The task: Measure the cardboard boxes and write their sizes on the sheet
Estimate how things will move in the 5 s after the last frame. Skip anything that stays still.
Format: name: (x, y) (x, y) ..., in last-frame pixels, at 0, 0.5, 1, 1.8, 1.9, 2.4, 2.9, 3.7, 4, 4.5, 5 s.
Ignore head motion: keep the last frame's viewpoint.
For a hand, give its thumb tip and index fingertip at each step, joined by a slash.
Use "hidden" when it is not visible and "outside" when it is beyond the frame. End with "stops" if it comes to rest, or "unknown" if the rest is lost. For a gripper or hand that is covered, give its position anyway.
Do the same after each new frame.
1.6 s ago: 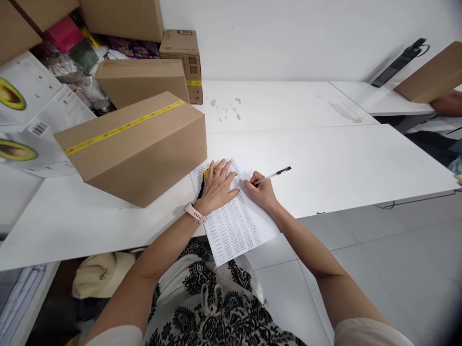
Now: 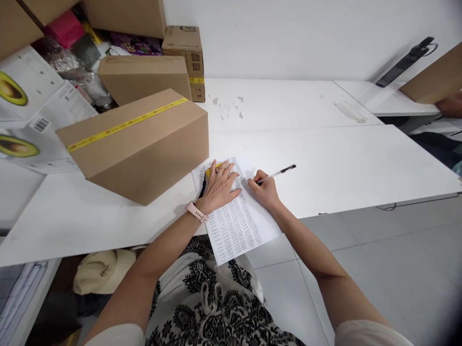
black and white pen: (274, 174) (275, 174) (275, 174) (276, 173) (275, 173) (276, 173) (276, 173) (265, 189) (262, 187) (275, 176) (272, 174)
left hand: (240, 189)/(238, 176) (240, 189)/(238, 177) (240, 189)/(239, 177) (240, 189)/(239, 178) (240, 189)/(239, 177) (240, 189)/(239, 177) (240, 189)/(238, 178) (237, 186)/(237, 175) (231, 181)/(231, 169) (234, 187)/(246, 190) (234, 187)/(246, 190)
right hand: (249, 181)/(257, 185) (250, 181)/(257, 184) (250, 181)/(258, 184) (251, 181)/(259, 184) (251, 181)/(259, 184) (252, 181)/(259, 183) (252, 181)/(259, 184) (255, 175)/(253, 173) (254, 174)/(252, 173) (250, 176)/(258, 181) (252, 180)/(259, 184)

